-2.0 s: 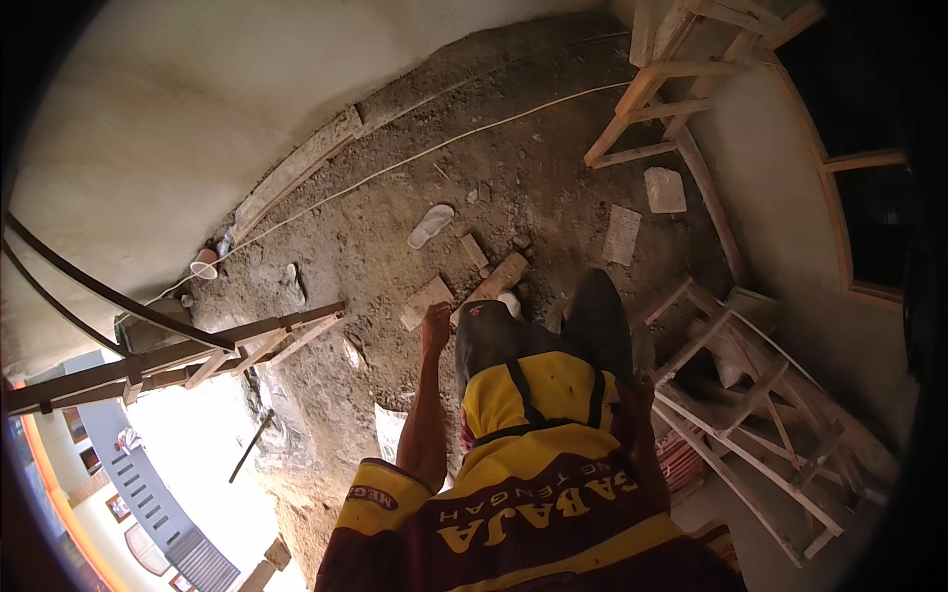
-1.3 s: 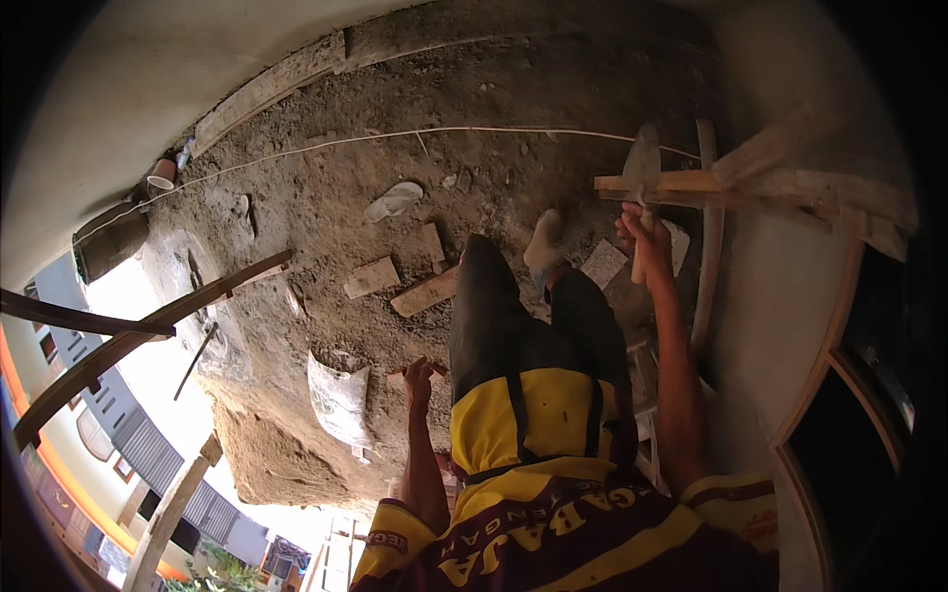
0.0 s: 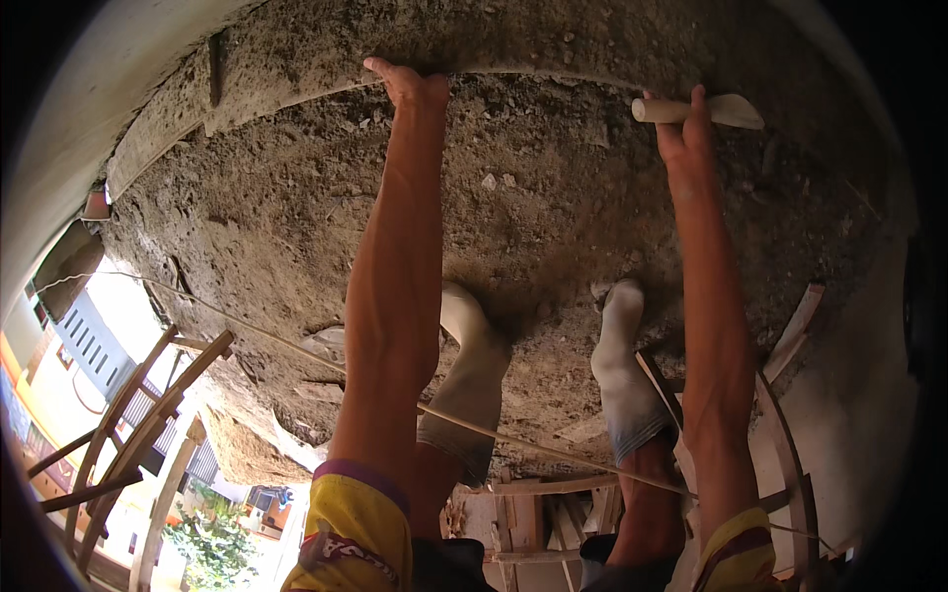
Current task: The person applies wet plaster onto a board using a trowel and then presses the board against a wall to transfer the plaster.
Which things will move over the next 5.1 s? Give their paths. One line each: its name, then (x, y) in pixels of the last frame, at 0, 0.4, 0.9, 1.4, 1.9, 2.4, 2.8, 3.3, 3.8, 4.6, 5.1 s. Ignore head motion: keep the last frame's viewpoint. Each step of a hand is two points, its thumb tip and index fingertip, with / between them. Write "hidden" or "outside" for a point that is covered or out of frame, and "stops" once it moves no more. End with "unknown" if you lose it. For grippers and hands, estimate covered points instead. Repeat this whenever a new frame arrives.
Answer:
metal trowel with wooden handle: (708, 110) (721, 149) (734, 130) (714, 136) (709, 139) (720, 202) (702, 209) (685, 248) (679, 235) (632, 90) (750, 227)
wide mortar-coated board: (474, 30) (503, 22) (521, 26) (507, 36) (488, 44) (475, 57) (459, 65) (441, 80) (439, 92) (443, 109) (473, 182)
left hand: (364, 60)/(390, 42) (352, 68)/(376, 50) (371, 60)/(401, 70) (356, 86)/(374, 77) (299, 90)/(331, 77) (283, 103)/(315, 107) (296, 110)/(327, 115) (270, 121)/(309, 130) (301, 138)/(334, 129) (324, 175)/(371, 178) (359, 239)/(385, 248)
right hand: (698, 92)/(691, 98) (710, 126)/(697, 121) (721, 108)/(714, 118) (710, 138)/(691, 140) (698, 138)/(689, 135) (711, 201)/(699, 179) (694, 197)/(680, 192) (674, 240)/(667, 230) (663, 230)/(665, 225) (651, 101)/(652, 92) (737, 235)/(736, 223)

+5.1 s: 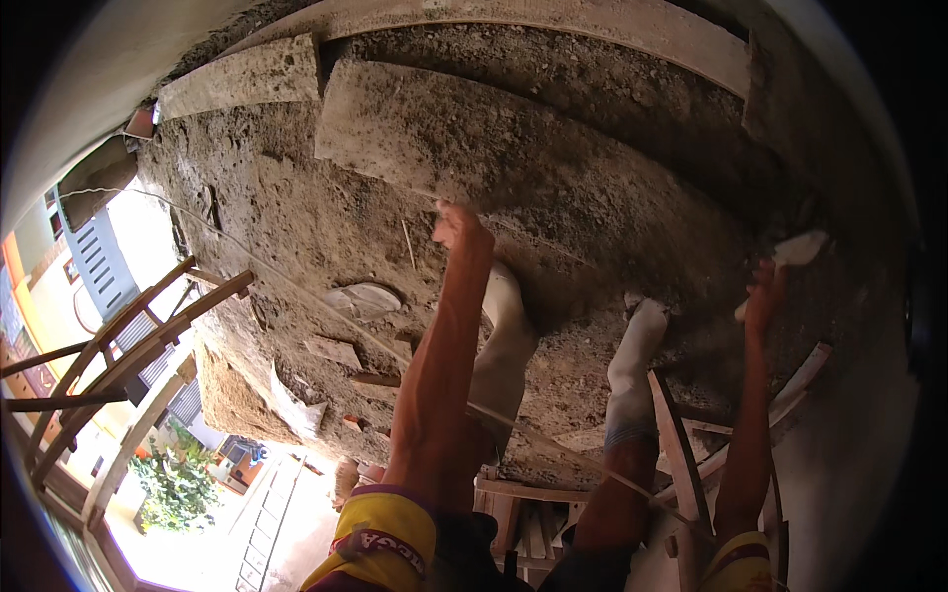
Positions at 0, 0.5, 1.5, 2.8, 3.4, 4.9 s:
metal trowel with wooden handle: (779, 262) (722, 301) (821, 389) (267, 589) (196, 490) (194, 314)
wide mortar-coated board: (541, 170) (545, 167) (361, 353) outside (261, 547) (206, 376)
left hand: (430, 192)/(448, 209) (346, 93)/(328, 107) (141, 328)/(167, 326) outside outside (214, 421)/(222, 424)
right hand: (767, 266)/(768, 257) (726, 286)/(725, 276) (830, 382)/(828, 365) outside (201, 493)/(201, 492) (194, 312)/(194, 312)

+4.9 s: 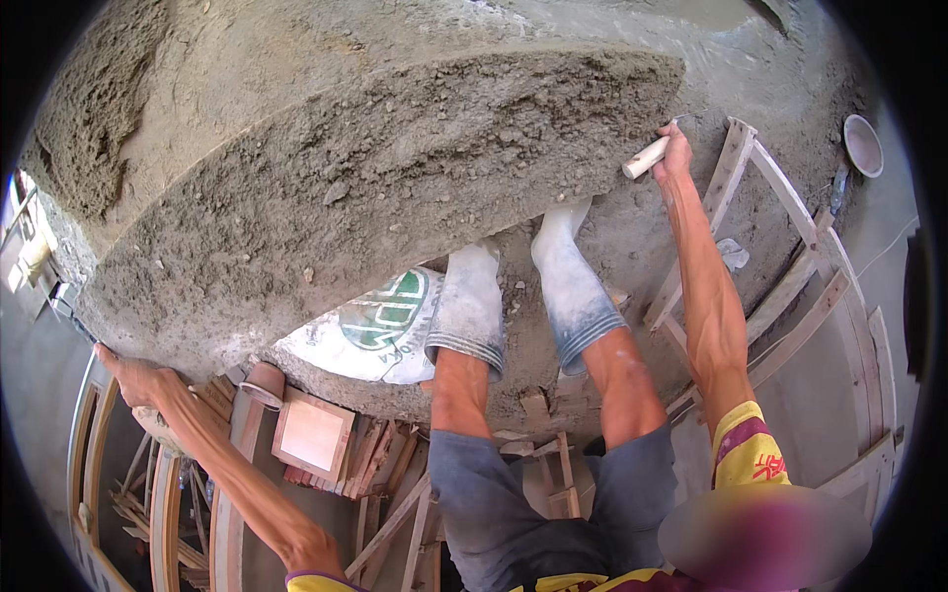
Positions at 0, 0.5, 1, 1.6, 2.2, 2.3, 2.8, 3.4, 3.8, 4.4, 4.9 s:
metal trowel with wooden handle: (662, 144) (664, 159) (733, 228) (568, 347) (641, 252) (661, 270) (669, 221) (651, 232) (650, 283) (666, 252) (661, 240)
wide mortar-coated board: (385, 185) (425, 134) (424, 146) (384, 176) (482, 187) (545, 196) (515, 118) (470, 135) (471, 160) (460, 164) (424, 186)
left hand: (98, 342)/(129, 352) (64, 252)/(87, 271) unknown
right hand: (662, 124)/(661, 128) (668, 143)/(662, 143) (728, 235)/(730, 230) (550, 378)/(550, 359) (647, 296)/(638, 287) (658, 288)/(649, 283) (668, 241)/(657, 244) (656, 256)/(643, 261) (645, 288)/(631, 291) (657, 252)/(646, 262) (675, 272)/(655, 271)

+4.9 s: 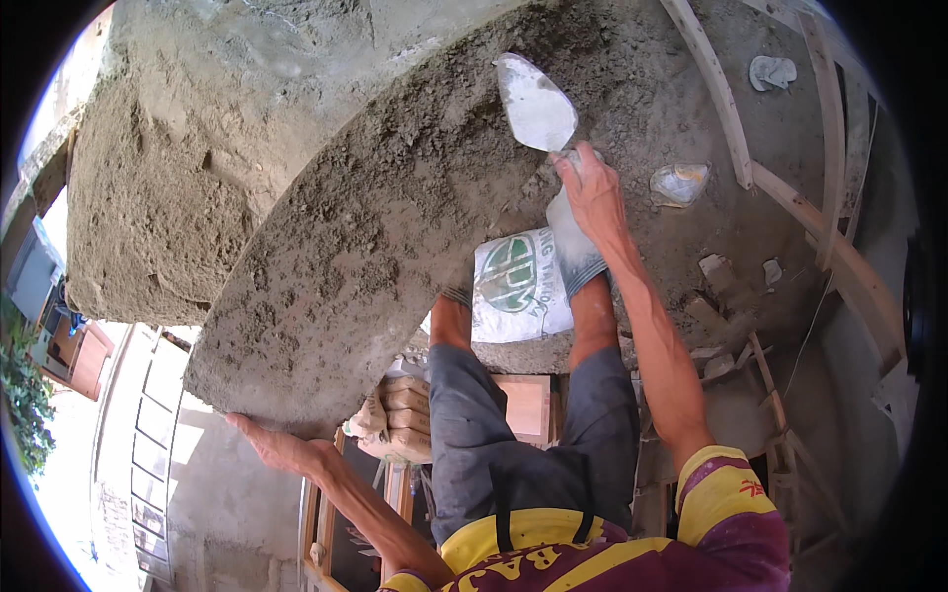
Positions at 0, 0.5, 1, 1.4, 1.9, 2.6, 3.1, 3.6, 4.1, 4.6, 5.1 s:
metal trowel with wooden handle: (551, 141) (611, 178) (537, 281) (479, 286) (643, 134) (676, 147) (593, 100) hidden hidden hidden hidden
wide mortar-coated board: (370, 229) (360, 239) (343, 277) (362, 266) (435, 210) (469, 236) hidden hidden hidden hidden hidden
left hand: (232, 415)/(239, 404) (226, 420)/(238, 400) (235, 440)/(249, 416) (241, 457)/(253, 432) (275, 486)/(264, 457) outside/(250, 553) unknown
right hand: (567, 156)/(579, 158) (591, 197)/(598, 205) (543, 315)/(555, 308) (501, 302)/(517, 289) (638, 147)/(639, 161) (645, 126)/(625, 152) (607, 2)/(573, 32) unknown

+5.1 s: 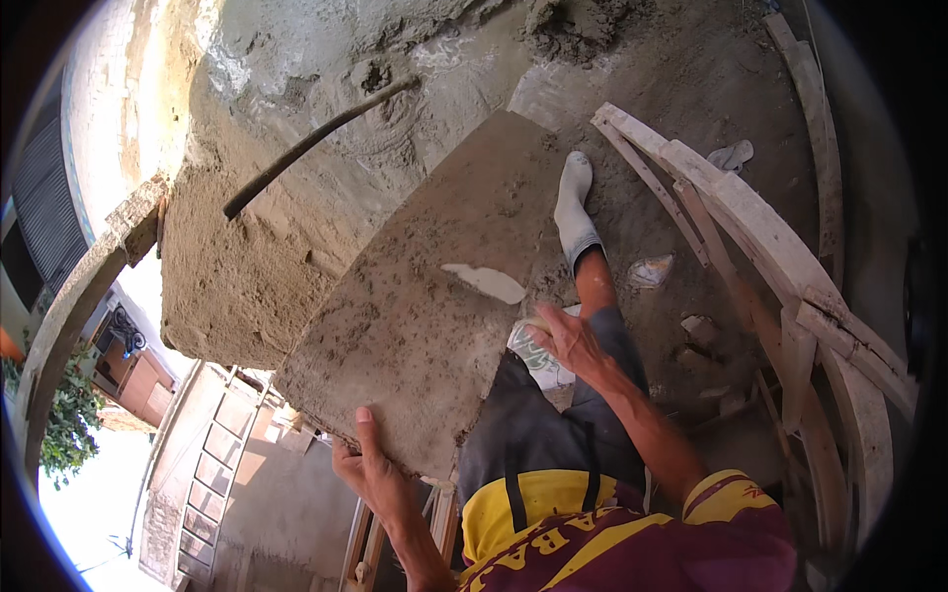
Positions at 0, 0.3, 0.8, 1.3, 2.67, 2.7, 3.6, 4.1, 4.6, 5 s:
metal trowel with wooden handle: (514, 297) (551, 153) (552, 141) (354, 291) (552, 165) (560, 161) (636, 113) (573, 185) (590, 359) (510, 505)
wide mortar-coated board: (422, 296) (409, 257) (395, 266) (358, 274) (388, 238) (392, 233) (418, 246) (446, 321) (495, 450) (560, 576)
left hand: (359, 414)/(361, 411) (319, 365)/(320, 379) (304, 361)/(299, 384) (268, 374)/(295, 375) (236, 350)/(228, 374) (238, 349)/(229, 372) (295, 350)/(276, 354) (386, 430)/(353, 406) (431, 506)/(385, 450) outside/(504, 591)
right hand: (535, 327)/(542, 306) (553, 180)/(564, 178) (560, 148)/(560, 164) (403, 274)/(421, 280) (564, 165)/(565, 185) (567, 159)/(568, 180) (606, 166)/(607, 164) (572, 206)/(584, 202) (576, 387)/(585, 371) (515, 495)/(520, 489)

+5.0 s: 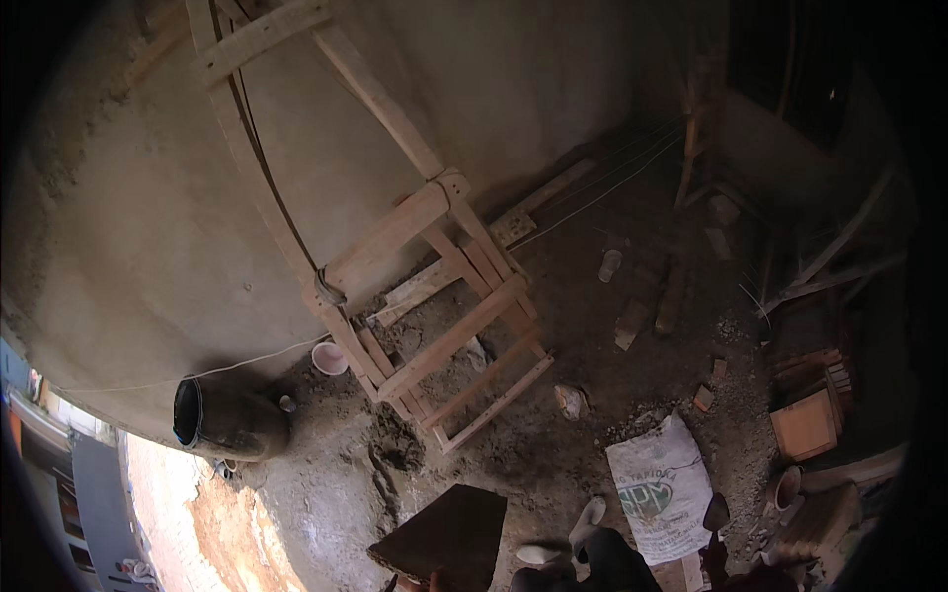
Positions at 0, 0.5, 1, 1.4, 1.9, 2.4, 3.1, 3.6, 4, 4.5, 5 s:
metal trowel with wooden handle: (715, 527) (745, 416) (750, 303) (704, 221) (611, 143) (558, 149) (545, 166) (543, 182) (542, 173) (544, 176) (545, 186)
wide mortar-coated board: (449, 540) (667, 377) (701, 254) (642, 188) (565, 143) (522, 156) (514, 175) (518, 200) (512, 193) stops
pale speckled wooden plank: (444, 272) (444, 272) (444, 272) (444, 272) (444, 272) (444, 272) (444, 272) (460, 256) (458, 239) (467, 224) (467, 224)
left hand: (443, 574)/(409, 577) (714, 387)/(670, 351) (692, 217)/(670, 214) (619, 145)/(607, 159) (534, 134)/(529, 148) (497, 158)/(499, 167) (494, 178)/(496, 184) (479, 236)/(482, 246) (476, 234)/(479, 235) (492, 206)/(496, 214) (490, 209)/(487, 214)
right hand: (687, 529)/(696, 517) (728, 420)/(714, 426) (739, 292)/(732, 289) (693, 223)/(690, 225) (599, 148)/(602, 153) (549, 155)/(551, 156) (538, 171)/(540, 172) (534, 184)/(536, 185) (534, 176)/(536, 175) (536, 183)/(536, 183) (533, 192)/(535, 193)

